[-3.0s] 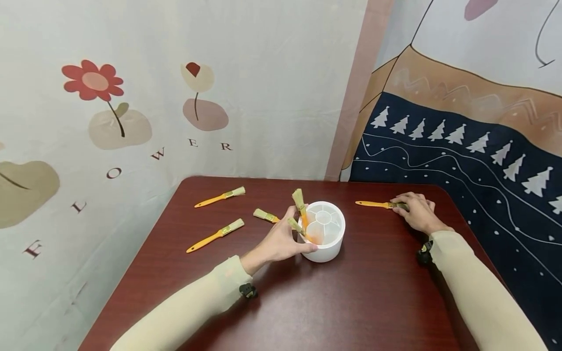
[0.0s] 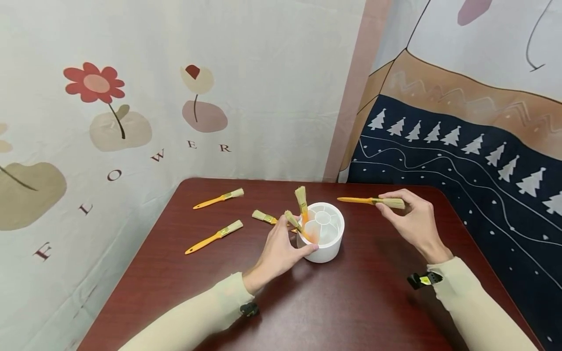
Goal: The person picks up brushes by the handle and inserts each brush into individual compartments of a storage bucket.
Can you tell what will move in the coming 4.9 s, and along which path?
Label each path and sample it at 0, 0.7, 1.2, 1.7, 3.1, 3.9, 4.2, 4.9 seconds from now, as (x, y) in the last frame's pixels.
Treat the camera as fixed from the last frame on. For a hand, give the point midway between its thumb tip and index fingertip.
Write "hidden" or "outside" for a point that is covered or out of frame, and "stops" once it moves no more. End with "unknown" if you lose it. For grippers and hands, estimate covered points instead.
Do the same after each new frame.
orange-handled paintbrush: (371, 201) (370, 201) (364, 203) (358, 209) (328, 224) (322, 232) (320, 235) (313, 237)
right hand: (372, 202) (372, 201) (367, 202) (358, 210) (324, 229) (318, 240) (315, 243) (314, 244)

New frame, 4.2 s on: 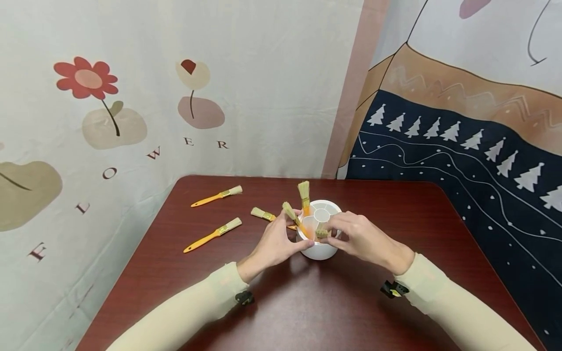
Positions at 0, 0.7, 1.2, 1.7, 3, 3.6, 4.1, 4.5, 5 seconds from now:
orange-handled paintbrush: (321, 234) (316, 238) (302, 226) stops
left hand: (300, 228) (300, 229) (300, 227) (300, 225) (269, 217) (262, 216) (261, 218) (260, 215) (261, 212)
right hand: (315, 241) (315, 243) (324, 230) (328, 220) (320, 219) stops

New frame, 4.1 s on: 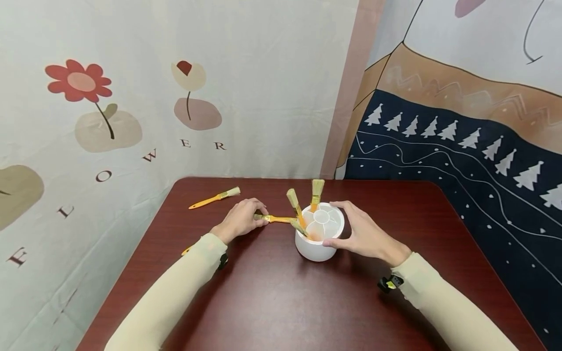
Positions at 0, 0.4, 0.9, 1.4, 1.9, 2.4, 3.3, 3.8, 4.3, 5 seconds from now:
orange-handled paintbrush: (272, 219) (271, 215) (270, 213) (269, 210) (267, 207) (265, 207) (262, 207) (263, 211) (263, 215) (275, 222)
left hand: (260, 220) (258, 217) (259, 214) (259, 209) (258, 207) (258, 205) (254, 205) (256, 208) (256, 213) (270, 221)

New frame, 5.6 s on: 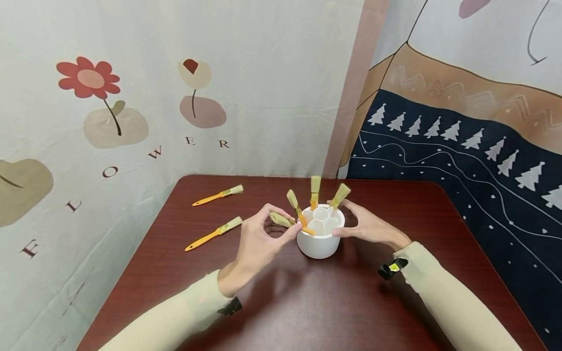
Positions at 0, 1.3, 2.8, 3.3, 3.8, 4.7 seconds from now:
orange-handled paintbrush: (292, 225) (301, 219) (303, 219) (300, 212) stops
left hand: (288, 225) (298, 223) (289, 226) (261, 218) (234, 221) (218, 230)

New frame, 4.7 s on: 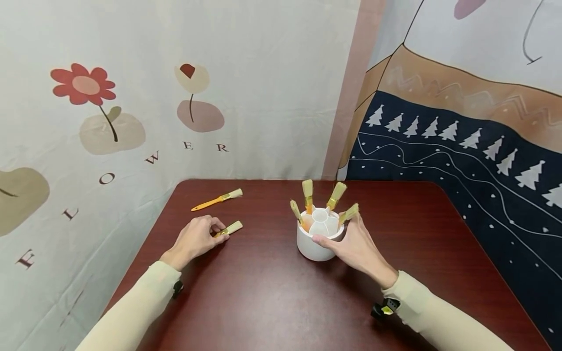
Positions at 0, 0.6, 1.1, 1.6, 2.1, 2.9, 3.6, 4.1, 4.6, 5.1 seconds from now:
orange-handled paintbrush: (221, 233) (222, 233) (222, 233) (225, 232) (232, 227) (253, 223) (273, 225) (283, 219) (288, 216) (297, 212)
left hand: (217, 235) (219, 234) (219, 234) (221, 234) (226, 228) (246, 223) (261, 226) (270, 219) (273, 213) (281, 213)

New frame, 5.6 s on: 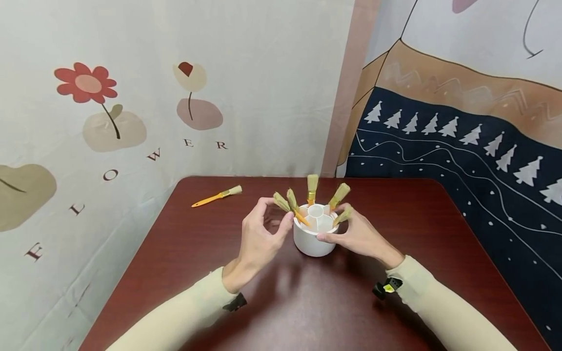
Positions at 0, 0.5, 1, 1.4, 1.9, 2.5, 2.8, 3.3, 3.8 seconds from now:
orange-handled paintbrush: (291, 210) (296, 214) stops
left hand: (282, 211) (288, 215) (290, 217) (290, 219) (292, 220) (290, 221) (287, 219) (277, 214) (261, 207)

